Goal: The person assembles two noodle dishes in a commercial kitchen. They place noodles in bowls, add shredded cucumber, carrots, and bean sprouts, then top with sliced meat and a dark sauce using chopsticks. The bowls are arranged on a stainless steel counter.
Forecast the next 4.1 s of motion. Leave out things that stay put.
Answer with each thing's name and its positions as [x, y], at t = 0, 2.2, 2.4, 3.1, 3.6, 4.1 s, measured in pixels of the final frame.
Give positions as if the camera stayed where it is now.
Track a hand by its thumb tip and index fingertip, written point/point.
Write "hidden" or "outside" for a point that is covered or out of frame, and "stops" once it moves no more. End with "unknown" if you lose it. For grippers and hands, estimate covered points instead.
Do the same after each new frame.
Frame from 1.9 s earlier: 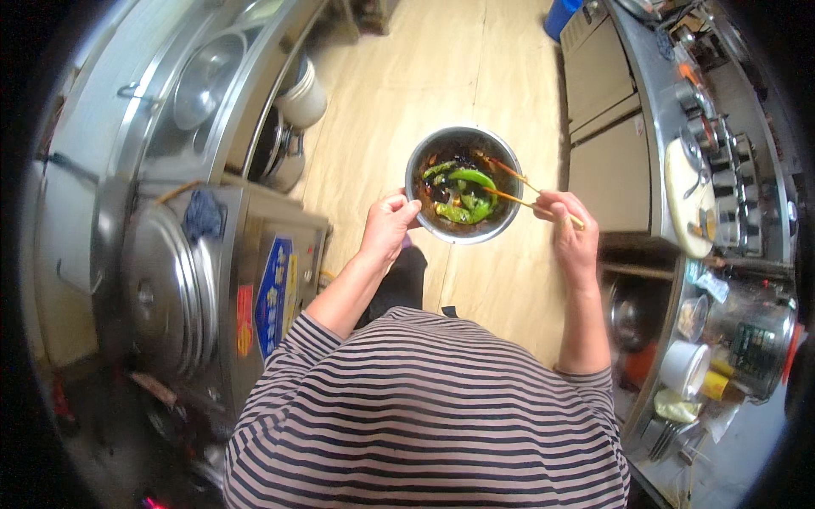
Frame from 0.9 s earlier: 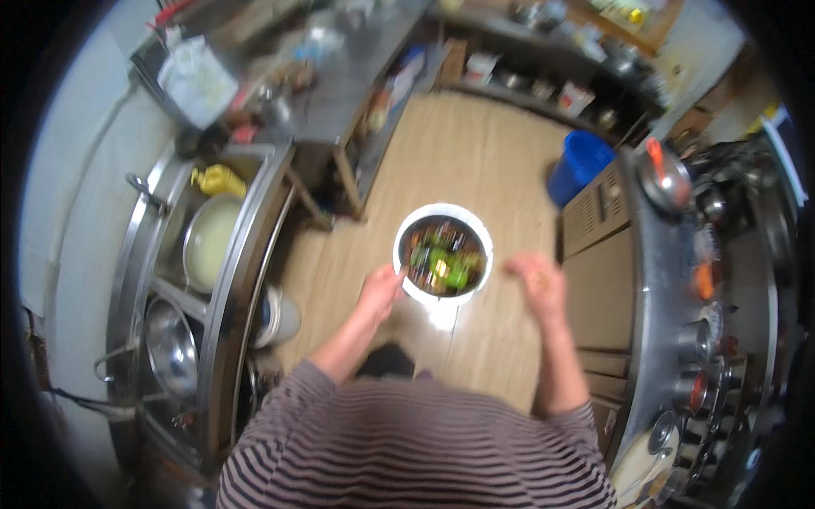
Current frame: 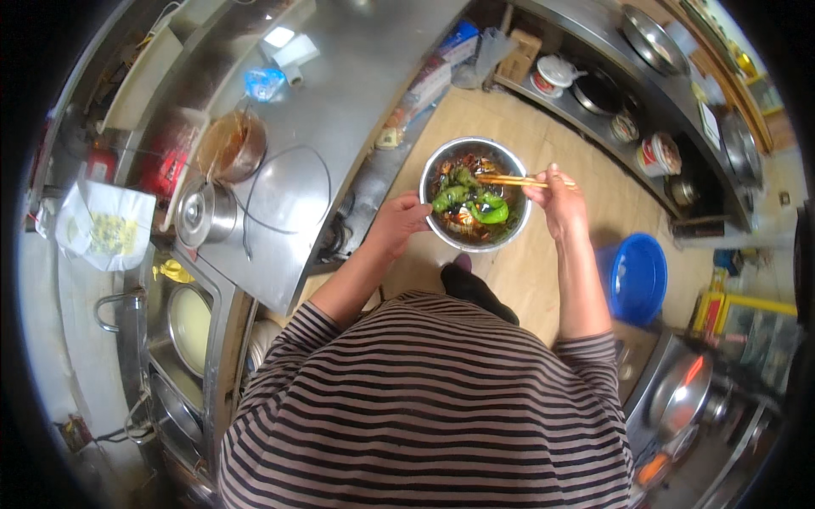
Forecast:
steel bowl of greens in dark sauce: [475, 195] [370, 29] [363, 28] stops
pair of wooden chopsticks: [520, 182] [379, 15] [371, 13] [398, 16] [391, 6] [375, 9]
left hand: [428, 206]/[433, 213] [361, 47]/[362, 47] [358, 48]/[365, 48] [360, 49]/[365, 48] [356, 51]/[358, 51] [355, 50]/[357, 49]
right hand: [550, 167]/[538, 174] outside/[377, 8] outside/[380, 1] [407, 4]/[406, 12] [396, 1]/[395, 2] outside

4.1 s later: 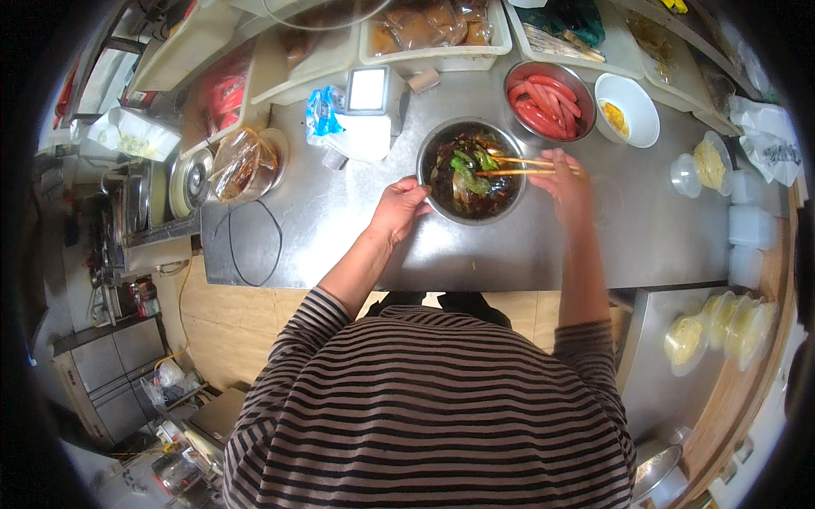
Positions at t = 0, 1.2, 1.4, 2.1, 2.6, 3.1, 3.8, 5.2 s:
pair of wooden chopsticks: [517, 167] [503, 195] [510, 164] [520, 190] [501, 183] [504, 163] [526, 181] [569, 161]
right hand: [558, 151]/[544, 155] [524, 185]/[521, 187] [527, 170]/[523, 165] [541, 185]/[536, 186] [521, 179]/[513, 176] [533, 138]/[526, 149] [542, 178]/[537, 178] [614, 160]/[597, 159]

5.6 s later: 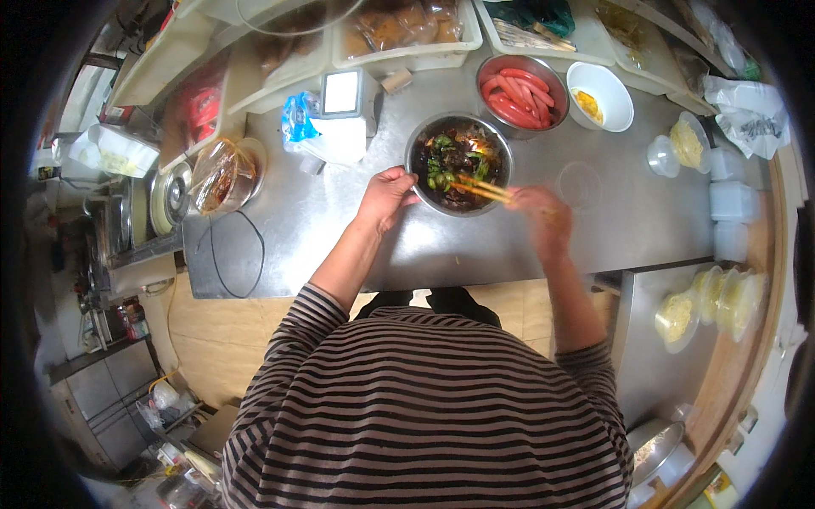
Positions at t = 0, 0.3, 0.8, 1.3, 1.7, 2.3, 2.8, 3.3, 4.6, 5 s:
pair of wooden chopsticks: [494, 192] [498, 203] [489, 141] [505, 129] [527, 171] [511, 168] [508, 155] [496, 174] hidden [484, 168]
left hand: [413, 176]/[416, 179] [416, 179]/[415, 184] [420, 178]/[422, 186] [424, 177]/[422, 185] [426, 173]/[421, 183] [409, 171]/[408, 174] [410, 166]/[409, 172] [406, 161]/[405, 167] [505, 259]/[503, 194] [507, 253]/[525, 218]
right hand: [524, 200]/[520, 199] [521, 198]/[517, 198] [519, 117]/[507, 124] [540, 108]/[530, 115] [540, 145]/[536, 154] [531, 167]/[524, 167] [528, 160]/[522, 160] [518, 174]/[510, 174] [513, 186]/[478, 161] [477, 273]/[519, 222]

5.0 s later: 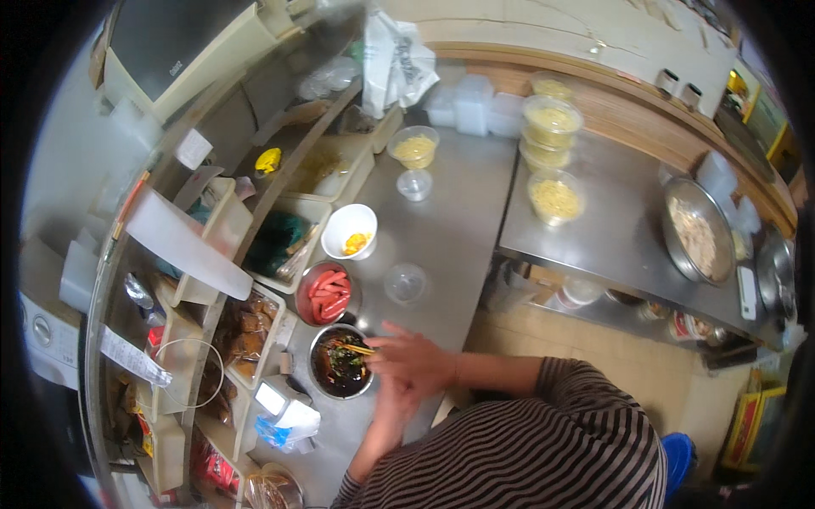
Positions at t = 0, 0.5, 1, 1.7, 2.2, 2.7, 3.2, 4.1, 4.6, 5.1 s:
clear plastic bowl of noodles: [555, 200] [544, 199] [520, 214] [342, 458] [336, 463] [315, 465] [349, 460] [339, 474] stops
clear round plastic lid: [556, 196] [544, 196] [519, 212] [343, 456] [338, 461] [317, 462] [318, 423] [339, 421] stops
left hand: [405, 369]/[393, 344] [413, 383]/[418, 390] [438, 340]/[442, 344] [335, 467]/[329, 457] [335, 479]/[320, 473] [310, 478]/[307, 474] [359, 482]/[367, 488] [361, 497]/[360, 500] stops
right hand: [391, 399]/[365, 361] [559, 213]/[550, 217] [509, 222]/[495, 223] [361, 433]/[360, 426] [357, 440]/[362, 423] [360, 444]/[342, 438] [363, 410]/[356, 409] [377, 415]/[382, 421] [380, 414]/[393, 419] [376, 412]/[395, 419]

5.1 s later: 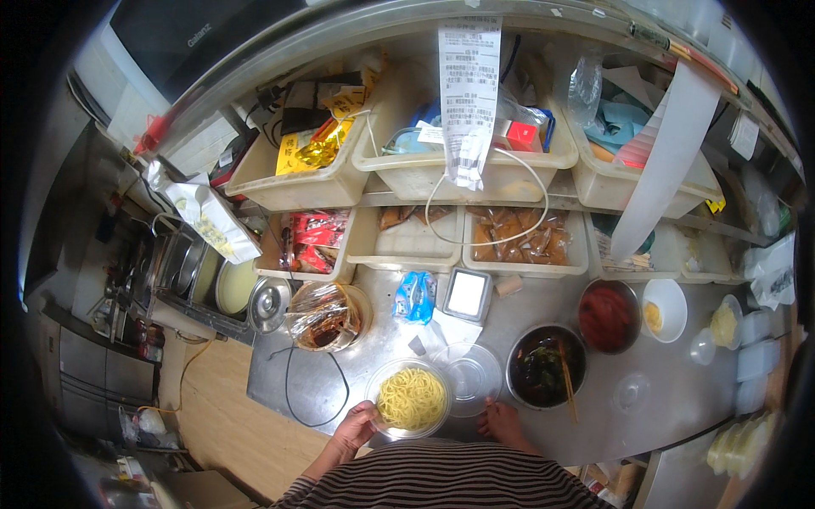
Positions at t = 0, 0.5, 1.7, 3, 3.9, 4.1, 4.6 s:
clear plastic bowl of noodles: [411, 398] [412, 397] [352, 476] outside stops
left hand: [376, 412]/[370, 412] [376, 409]/[372, 411] [351, 490]/[351, 487] outside outside outside [414, 485]/[412, 478]
right hand: [488, 399]/[482, 416] [488, 398]/[483, 415] [428, 438]/[431, 439] outside outside outside outside

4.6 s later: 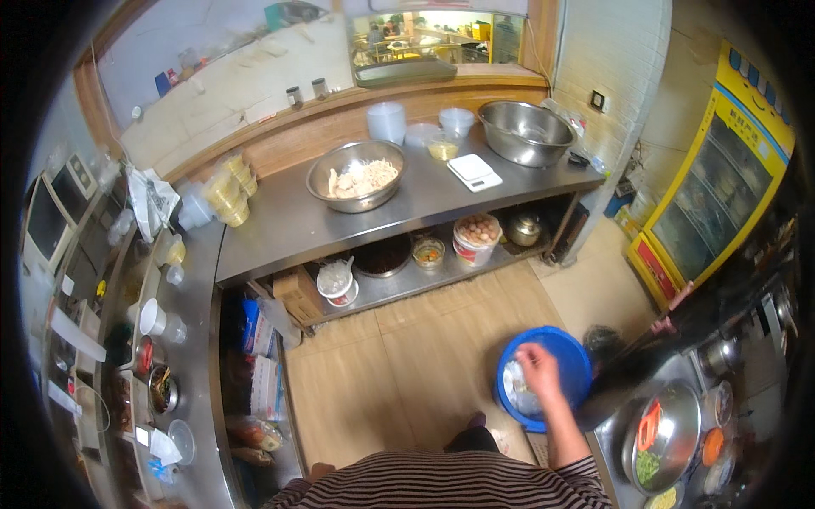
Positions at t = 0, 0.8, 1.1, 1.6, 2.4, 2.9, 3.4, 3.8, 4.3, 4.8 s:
clear disposable plastic glove: hidden [537, 141] [553, 124] [492, 314] [632, 479] outside [665, 475] [625, 462] [657, 458] [675, 506]
handful of shredded cucumber: hidden hidden hidden hidden hidden hidden hidden [619, 455] [649, 449] [665, 500]
left hand: [338, 471]/[333, 475] [359, 369]/[358, 377] [408, 279]/[404, 281] [484, 322]/[484, 321] [601, 501]/[606, 501] outside outside [622, 476]/[624, 475] [625, 481]/[625, 480] [635, 484]/[636, 483]
right hand: [519, 354]/[522, 350] [547, 145]/[547, 143] [546, 146]/[546, 146] [473, 329]/[478, 319] [639, 497]/[644, 471] outside [660, 469]/[676, 449] [618, 466]/[619, 456] [648, 457]/[650, 446] [665, 504]/[673, 490]

